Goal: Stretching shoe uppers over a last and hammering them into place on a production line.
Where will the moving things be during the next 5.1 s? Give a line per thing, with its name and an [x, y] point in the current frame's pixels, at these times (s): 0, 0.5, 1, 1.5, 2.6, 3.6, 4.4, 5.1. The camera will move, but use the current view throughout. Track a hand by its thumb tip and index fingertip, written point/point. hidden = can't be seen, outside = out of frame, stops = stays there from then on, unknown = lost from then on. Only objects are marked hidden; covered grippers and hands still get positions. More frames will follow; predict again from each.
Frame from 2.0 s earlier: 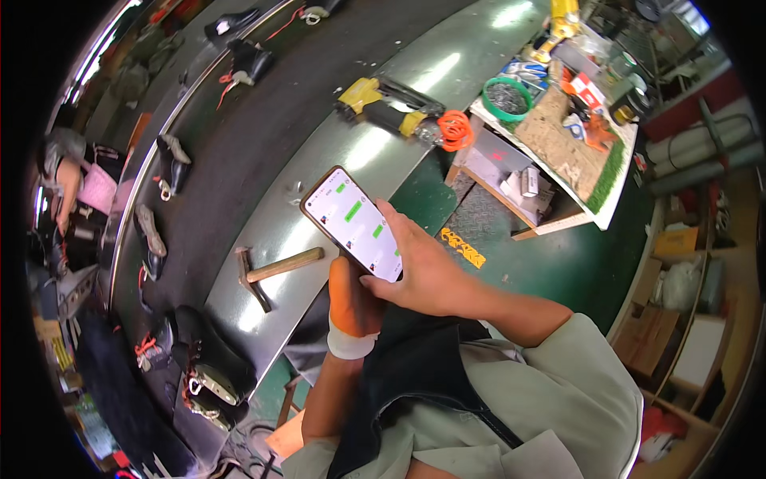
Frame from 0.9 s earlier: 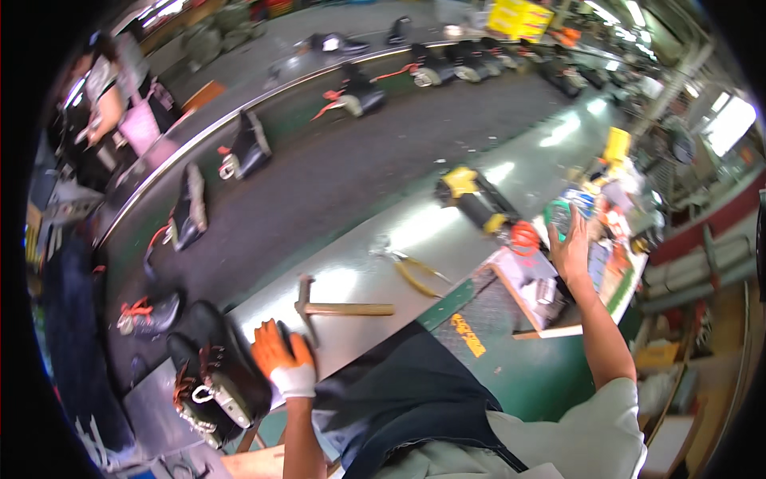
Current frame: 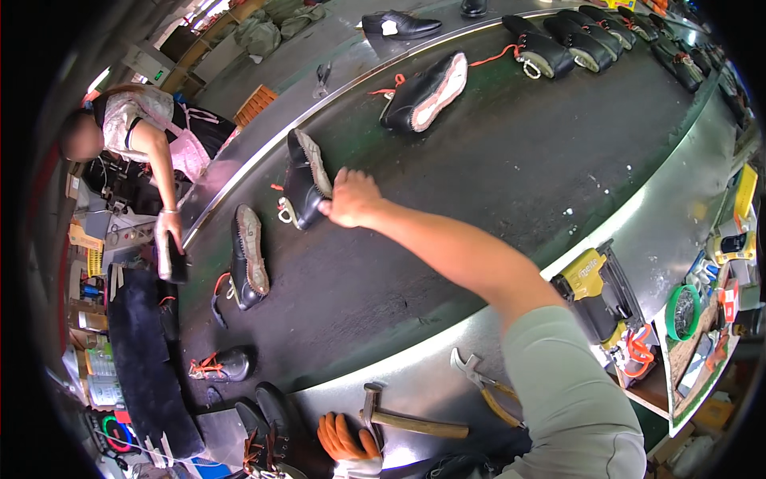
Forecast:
wooden-handled hammer: [405, 423] [405, 423] [405, 423] [405, 423] [405, 423] [397, 397] outside [355, 471]
black shoe with orange laces: [306, 177] [301, 182] [297, 170] [283, 305] outside outside [326, 471] [325, 472]
left hand: [362, 432]/[340, 416] [364, 431]/[341, 416] [369, 432]/[344, 415] [368, 423]/[343, 412] outside outside/[349, 469] [373, 446]/[312, 431] [372, 439]/[318, 431]
right hand: [325, 207]/[345, 171] [286, 235]/[314, 203] [282, 194]/[328, 166] [296, 277]/[312, 277] outside [418, 404]/[415, 392] outside outside/[383, 471]

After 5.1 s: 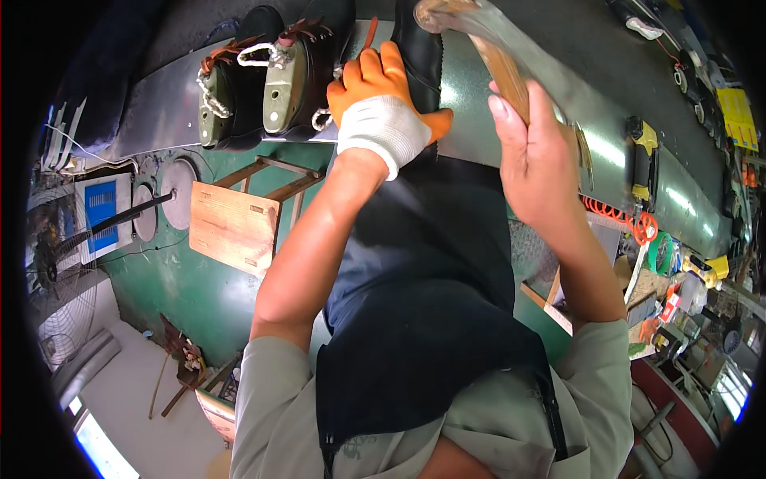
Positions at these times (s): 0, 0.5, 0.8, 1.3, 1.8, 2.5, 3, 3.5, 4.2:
wooden-handled hammer: [503, 69] [488, 97] [479, 109] [514, 78] [507, 100] [553, 107] [553, 107] [553, 107] [524, 54]
black shoe with orange laces: [414, 66] [403, 77] [405, 76] [416, 75] [415, 74] [464, 78] [576, 39] [597, 25] [618, 44]
black shoe with brown laces: [305, 66] [305, 66] [305, 66] [305, 66] [305, 66] [305, 66] [308, 57] [370, 78] [396, 64]
left hand: [430, 109]/[386, 53] [421, 107]/[373, 47] [413, 116]/[372, 51] [412, 116]/[378, 37] [422, 108]/[383, 35] [431, 150]/[432, 122] [317, 119]/[261, 87] [302, 94]/[319, 76] [402, 105]/[362, 34]
right hand: [488, 110]/[506, 107] [483, 121]/[492, 120] [476, 135]/[477, 133] [490, 100]/[467, 113] [498, 122]/[506, 123] [446, 137]/[488, 94] [615, 70]/[586, 54] [591, 31]/[608, 32] [517, 93]/[523, 75]

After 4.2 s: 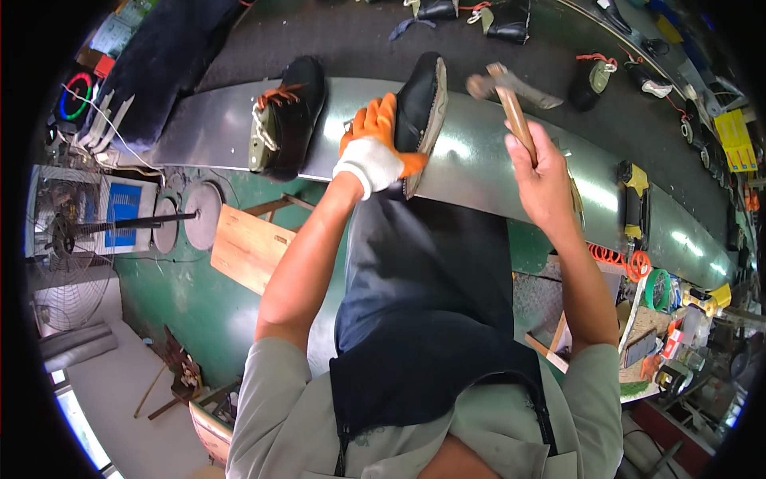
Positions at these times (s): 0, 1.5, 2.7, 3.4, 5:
wooden-handled hammer: [513, 114] [512, 172] [507, 172] [476, 132] [459, 164]
black shoe with brown laces: [414, 122] [398, 127] [397, 132] [408, 131] [407, 124]
left hand: [418, 158]/[388, 95] [401, 115]/[401, 84] [392, 117]/[397, 90] [399, 78]/[398, 94] [392, 77]/[392, 80]
right hand: [510, 147]/[516, 132] [513, 184]/[520, 181] [504, 191]/[517, 176] [469, 167]/[468, 160] [458, 182]/[465, 183]

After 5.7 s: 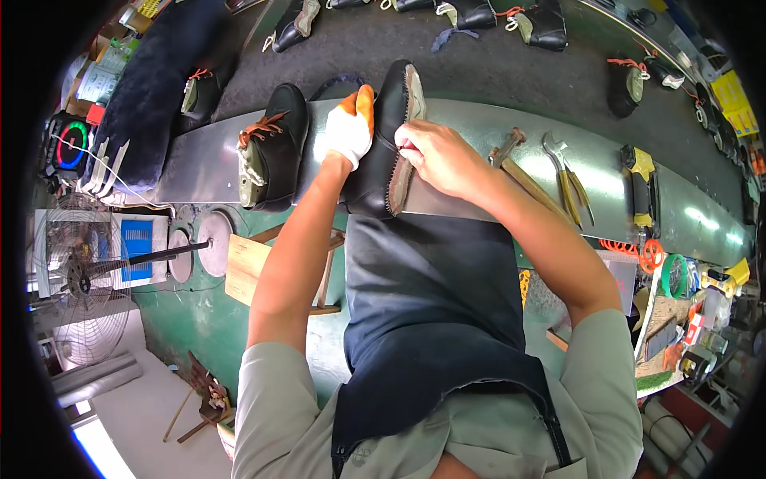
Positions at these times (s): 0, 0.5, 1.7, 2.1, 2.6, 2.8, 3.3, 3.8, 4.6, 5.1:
yellow-handled lasting pliers: [566, 175] [566, 175] [566, 175] [560, 175] [549, 197] [485, 293] [464, 288] [464, 284] [452, 287] [488, 305]
black shoe with brown laces: [387, 141] [393, 140] [428, 312] [411, 297] [427, 281] stops
left hand: [367, 88]/[368, 100] [397, 97]/[375, 90] [384, 352]/[397, 297] [401, 318]/[402, 267] [424, 300]/[417, 249] [423, 300]/[421, 252] [425, 295]/[425, 253] [425, 293]/[423, 252] [413, 254]/[433, 265] [434, 271]/[441, 282]
right hand: [405, 150]/[411, 148] [518, 117]/[517, 113] [424, 282]/[443, 276] [558, 184]/[574, 170] [542, 228]/[546, 228] [487, 306]/[501, 309] [466, 308]/[477, 307] [469, 302]/[480, 300] [451, 304]/[468, 308] [478, 319]/[485, 329]

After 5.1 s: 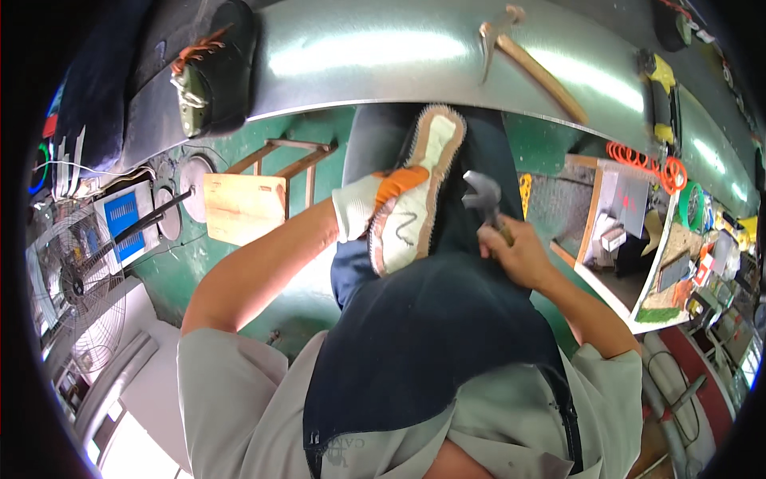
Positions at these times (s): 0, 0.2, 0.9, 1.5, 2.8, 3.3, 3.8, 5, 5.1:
wooden-handled hammer: [533, 68] [533, 68] [533, 68] [533, 68] [514, 67] [473, 196] [531, 47] [540, 47] [540, 47]
yellow-handled lasting pliers: [491, 210] [542, 173] [450, 144] [434, 202] [608, 75] stops
black shoe with brown laces: [415, 188] [425, 186] [436, 188] [433, 178] [398, 161] [402, 157] [414, 210] [450, 55] [486, 47]
left hand: [422, 168]/[432, 183] [434, 172]/[435, 184] [434, 210]/[421, 174] [417, 220]/[395, 158] [367, 199]/[396, 132] [365, 198]/[396, 132] [365, 277]/[379, 196] [420, 55]/[430, 43] [445, 46]/[457, 28]
right hand: [479, 227]/[487, 239] [524, 188]/[522, 204] [461, 182]/[478, 177] [446, 208]/[467, 201] [491, 148]/[505, 152] [493, 202]/[502, 193] [540, 73]/[556, 46] [455, 184]/[512, 78] [512, 160]/[535, 84]

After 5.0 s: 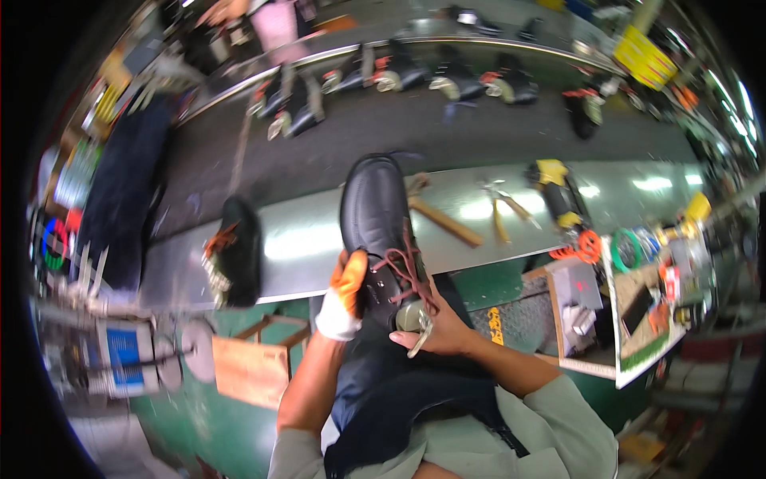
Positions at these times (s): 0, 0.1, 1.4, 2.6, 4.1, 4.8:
black shoe with brown laces: [385, 245] [406, 233] [576, 105] [576, 105] hidden hidden
black shoe with orange laces: [511, 81] [511, 81] [511, 81] [520, 87] [336, 292] [334, 295]
black shoe with pale insole: [455, 75] [455, 75] [451, 80] [463, 82] [250, 280] [250, 280]
left hand: [363, 255]/[371, 241] [374, 248]/[383, 227] [364, 249]/[347, 223] [453, 105]/[429, 77] [350, 281]/[339, 255] [343, 340]/[301, 303]
right hand: [398, 335]/[422, 254] [427, 310]/[436, 252] [461, 96]/[466, 85] [508, 90]/[533, 106] [366, 265]/[325, 276] [347, 352]/[361, 301]

